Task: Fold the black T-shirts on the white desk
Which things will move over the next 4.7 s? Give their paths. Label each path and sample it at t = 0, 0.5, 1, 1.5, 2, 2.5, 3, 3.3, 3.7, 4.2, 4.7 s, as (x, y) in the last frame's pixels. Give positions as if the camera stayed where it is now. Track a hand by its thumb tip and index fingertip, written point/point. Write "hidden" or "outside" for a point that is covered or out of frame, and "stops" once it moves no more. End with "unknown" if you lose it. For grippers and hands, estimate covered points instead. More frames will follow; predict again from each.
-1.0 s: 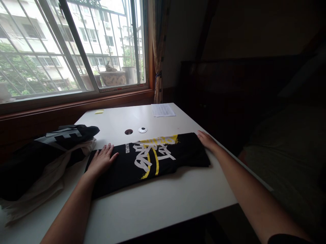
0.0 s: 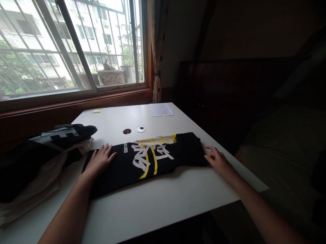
right hand: (207, 155)/(204, 147) (208, 158)/(205, 151) (179, 154)/(175, 146) (178, 142)/(178, 136) (183, 141)/(184, 134) (186, 139)/(189, 134) (195, 138)/(192, 136) (195, 138)/(197, 138) (194, 140)/(198, 138) (193, 139)/(196, 135) (199, 139)/(201, 135)

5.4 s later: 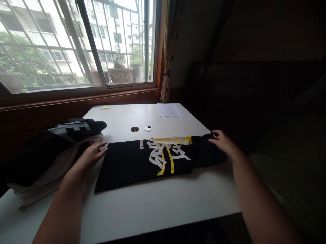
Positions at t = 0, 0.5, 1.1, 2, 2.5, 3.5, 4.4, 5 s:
black T-shirt with yellow and white print: (162, 158) (146, 160) (140, 161) (143, 163) (152, 167) (153, 167) (152, 167) (148, 166)
left hand: (109, 149)/(108, 144) (107, 148)/(107, 145) (111, 149)/(110, 142) (115, 155)/(116, 142) (140, 162)/(147, 153) (137, 164)/(146, 158) (134, 153)/(139, 150) (117, 151)/(119, 153)
right hand: (209, 139)/(212, 132) (148, 127)/(146, 119) (150, 163)/(148, 157) (170, 170)/(163, 167) (171, 184)/(164, 171) (166, 184)/(166, 186) (162, 177)/(160, 178) (143, 183)/(144, 183)

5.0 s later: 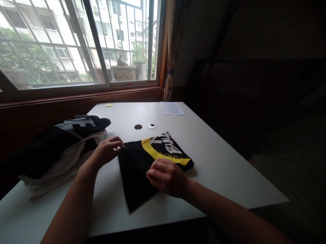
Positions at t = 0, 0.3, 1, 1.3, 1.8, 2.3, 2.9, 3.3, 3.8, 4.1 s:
left hand: (121, 148)/(124, 149) (118, 152)/(120, 153) (124, 149)/(126, 144) (124, 149)/(125, 144) (128, 145)/(132, 142) (150, 161)/(152, 150) (149, 161)/(151, 149) (150, 162)/(153, 151) (151, 164)/(154, 151) (152, 164)/(155, 151)
right hand: (149, 179)/(149, 179) (145, 186)/(147, 187) (144, 192)/(149, 194) (146, 193)/(148, 193) (150, 196)/(151, 194) (173, 164)/(166, 154) (174, 177)/(165, 162) (167, 170)/(159, 158) (157, 144)/(155, 135) (160, 137)/(160, 130)

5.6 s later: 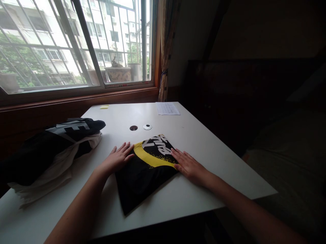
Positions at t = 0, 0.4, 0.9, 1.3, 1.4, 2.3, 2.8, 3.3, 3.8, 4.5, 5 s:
left hand: (134, 156)/(134, 146) (121, 155)/(124, 148) (119, 155)/(120, 152) (119, 153)/(117, 152) (118, 152)/(117, 152) (118, 153)/(117, 152) (119, 153)/(118, 152) (119, 151)/(119, 150) (120, 154)/(116, 155) (119, 154)/(120, 151) (120, 155)/(120, 152)
right hand: (175, 166)/(170, 153) (176, 167)/(170, 156) (144, 203)/(136, 187) (138, 193)/(140, 190) (140, 189)/(142, 193) (134, 201)/(135, 191) (136, 193)/(138, 195) (137, 191)/(138, 193) (136, 194)/(138, 195) (135, 203)/(133, 198) (132, 194)/(130, 193)

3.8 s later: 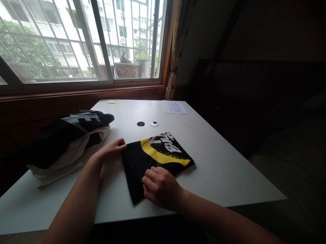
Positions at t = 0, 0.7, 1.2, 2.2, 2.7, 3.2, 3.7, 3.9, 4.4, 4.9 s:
black T-shirt with yellow and white print: (155, 161) (155, 162) (155, 161) (155, 140) (165, 155) (155, 158) (155, 160) (155, 160) (155, 159) (155, 156)
left hand: (129, 147)/(125, 148) (128, 147)/(128, 145) (128, 148)/(128, 145) (133, 147)/(134, 140) (136, 113)/(132, 94) (136, 131)/(134, 127) (152, 141)/(153, 133) (149, 139)/(148, 132) (152, 166)/(155, 156) (135, 178)/(140, 179)
right hand: (145, 186)/(147, 187) (144, 194)/(142, 189) (141, 185)/(139, 184) (170, 136)/(167, 131) (191, 110)/(189, 107) (167, 129)/(164, 125) (158, 138)/(156, 133) (163, 135)/(161, 130) (165, 132)/(164, 129) (167, 133)/(167, 132)

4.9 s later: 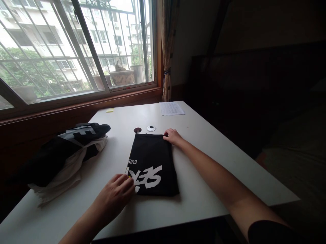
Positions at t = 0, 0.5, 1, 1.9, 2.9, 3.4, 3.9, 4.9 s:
black T-shirt with yellow and white print: (152, 163) (151, 158) (152, 162) (153, 163) (209, 153) (215, 153) (218, 153) (225, 154)
left hand: (131, 189)/(136, 189) (116, 153)/(122, 151) (123, 160)/(123, 150) (120, 165)/(123, 154) (120, 164)/(124, 158) stops
right hand: (164, 137)/(164, 136) (180, 157)/(182, 157) (176, 159)/(179, 161) (147, 144)/(150, 143) (217, 138)/(220, 136) (229, 144)/(230, 140) unknown

